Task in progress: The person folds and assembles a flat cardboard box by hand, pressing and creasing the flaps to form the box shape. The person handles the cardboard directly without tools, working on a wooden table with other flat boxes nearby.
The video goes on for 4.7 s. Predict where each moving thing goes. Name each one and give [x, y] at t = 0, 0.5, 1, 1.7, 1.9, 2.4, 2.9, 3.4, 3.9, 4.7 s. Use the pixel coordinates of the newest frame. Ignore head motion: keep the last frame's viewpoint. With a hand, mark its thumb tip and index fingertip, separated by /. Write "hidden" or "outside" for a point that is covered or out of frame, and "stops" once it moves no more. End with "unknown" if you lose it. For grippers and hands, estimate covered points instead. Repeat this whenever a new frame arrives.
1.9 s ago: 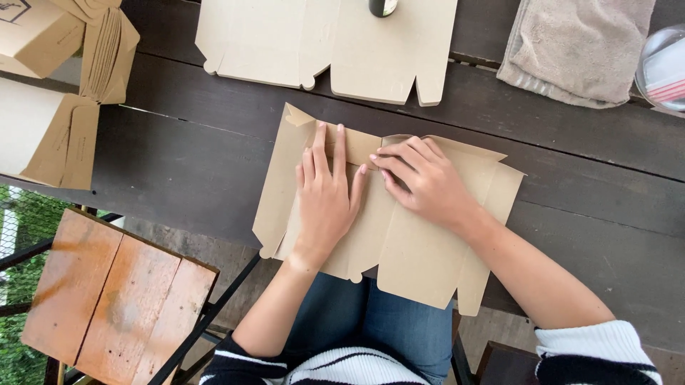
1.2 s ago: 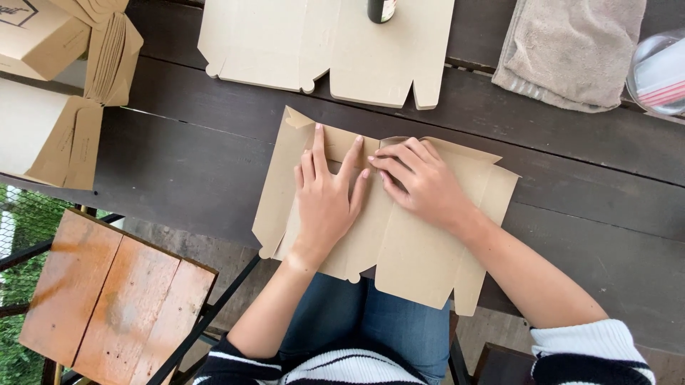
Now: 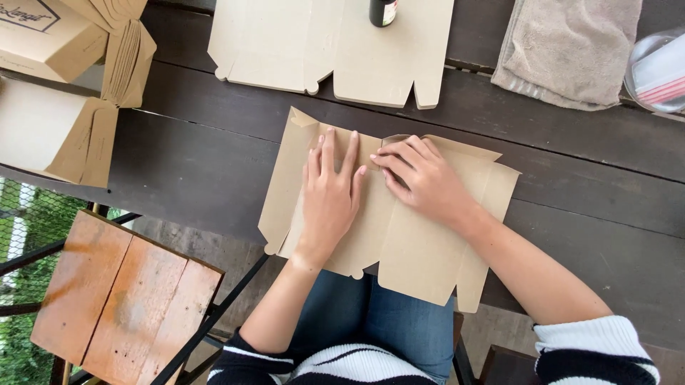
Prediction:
flat brown cardboard box blank: [387, 207] [387, 208] [388, 208] [389, 209] [389, 210] [390, 209] [383, 204] [354, 205] stops
left hand: [364, 168]/[357, 135] [384, 172]/[372, 137] [381, 169]/[382, 140] [371, 166]/[334, 133] [370, 165]/[336, 131] [382, 183]/[380, 149] [359, 161]/[376, 140] [352, 174]/[357, 144] [370, 178]/[365, 146] [374, 174]/[376, 143]
right hand: [383, 168]/[379, 165] [383, 169]/[381, 169] [385, 168]/[387, 171] [384, 168]/[383, 170] [385, 168]/[384, 170] [385, 169]/[387, 171] [403, 146]/[399, 138] [377, 174]/[368, 162] [378, 178]/[373, 166] [382, 176]/[381, 171]

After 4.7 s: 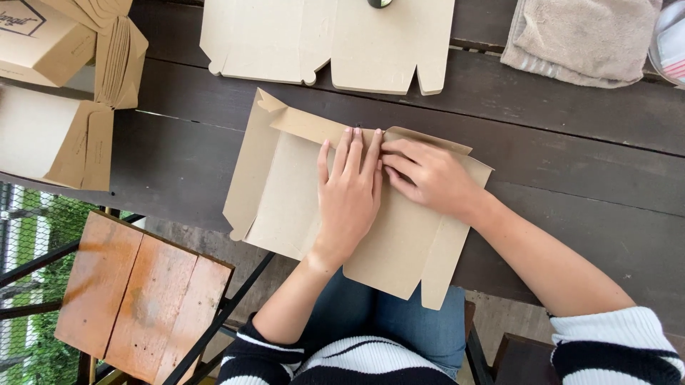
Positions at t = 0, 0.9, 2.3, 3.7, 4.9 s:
left hand: [378, 165]/[379, 133] [382, 166]/[367, 136] [369, 175]/[362, 152] stops
right hand: [386, 167]/[384, 162] [389, 169]/[383, 163] [399, 161]/[380, 138] [397, 164]/[381, 140] [399, 157]/[382, 139]

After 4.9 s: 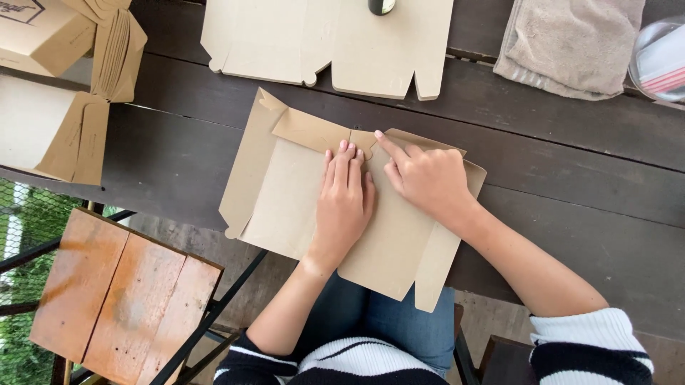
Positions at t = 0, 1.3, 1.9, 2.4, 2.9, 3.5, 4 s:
flat brown cardboard box blank: [353, 200] [324, 193] stops
left hand: [368, 176]/[361, 154] [381, 194]/[386, 144] [381, 191]/[388, 146] [389, 185]/[406, 152] [390, 189]/[396, 160] [369, 188]/[368, 164] [385, 190]/[380, 150]
right hand: [397, 159]/[381, 142] [403, 155]/[400, 154] [406, 171]/[408, 159] [417, 177]/[419, 144] [396, 172]/[388, 136] [374, 165]/[353, 127] [399, 172]/[384, 136]

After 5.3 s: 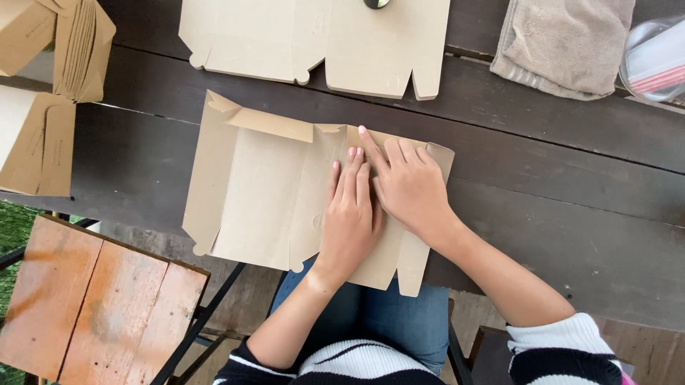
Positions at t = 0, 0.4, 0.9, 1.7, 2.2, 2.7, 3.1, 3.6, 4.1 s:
flat brown cardboard box blank: [316, 195] [316, 196] [318, 196] [319, 196] [314, 194] [316, 194] [319, 197] [313, 195] [293, 196]
left hand: [376, 193]/[369, 164] [378, 192]/[368, 159] [383, 190]/[369, 159] [381, 191]/[376, 162] [379, 196]/[374, 166] [380, 190]/[375, 162] [381, 189]/[377, 162] [375, 189]/[367, 155] [373, 187]/[366, 142]
right hand: [384, 170]/[360, 132] [382, 170]/[358, 132] [404, 184]/[392, 143] [411, 181]/[400, 142] [383, 165]/[353, 133] [419, 174]/[393, 143] [444, 181]/[424, 154] [435, 146]/[429, 131] [419, 147]/[412, 144]

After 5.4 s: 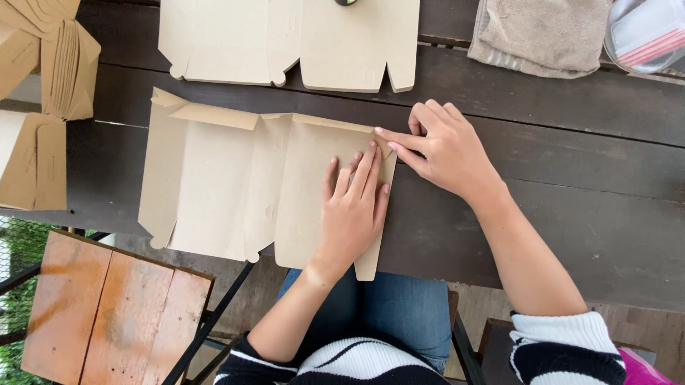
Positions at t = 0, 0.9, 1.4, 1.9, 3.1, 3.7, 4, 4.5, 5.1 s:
flat brown cardboard box blank: [269, 185] [269, 184] [267, 186] [267, 187] [266, 190] [268, 192] [269, 192] [311, 214] [309, 205]
left hand: [385, 186]/[380, 150] [385, 186]/[380, 152] [385, 186]/[379, 152] [385, 186]/[380, 152] [386, 186]/[379, 150] [387, 187]/[374, 144] [379, 190]/[366, 144] [354, 135]/[348, 130] [368, 121]/[366, 99]
right hand: [390, 143]/[383, 138] [400, 143]/[404, 146] [393, 137]/[394, 140] [396, 138]/[387, 137] [388, 141]/[383, 138] [397, 152]/[394, 138] [393, 127]/[400, 132] [417, 134]/[428, 143] [412, 136]/[389, 120]

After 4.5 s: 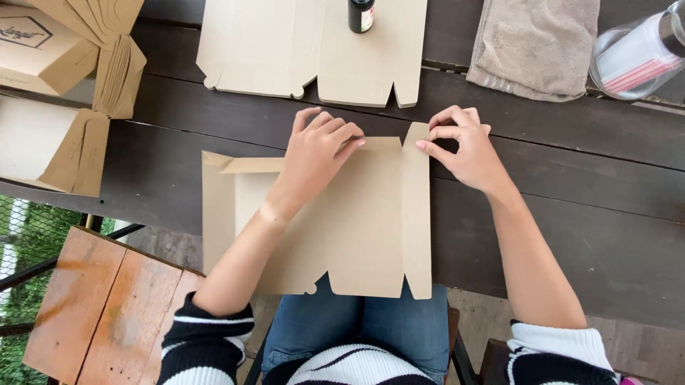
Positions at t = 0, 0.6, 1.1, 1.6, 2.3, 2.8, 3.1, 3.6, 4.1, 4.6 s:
flat brown cardboard box blank: [319, 214] [317, 205] [321, 202] [307, 188] [312, 192] [307, 189] [290, 172] [334, 164] [297, 156] [293, 175]
left hand: [362, 143]/[356, 138] [375, 132]/[374, 111] [306, 167]/[315, 152] [320, 158]/[321, 125] [202, 190]/[174, 195] [205, 224]/[175, 208] [160, 161]/[139, 124] [314, 29]/[322, 39] [390, 77]/[418, 79] [391, 153]/[412, 123]
right hand: [419, 145]/[429, 154] [414, 146]/[393, 130] [414, 152]/[392, 133] [410, 153]/[391, 133] [409, 143]/[405, 121] [413, 147]/[407, 131] [421, 210]/[398, 167] [537, 142]/[522, 113] [412, 182]/[400, 139] [403, 158]/[409, 140]

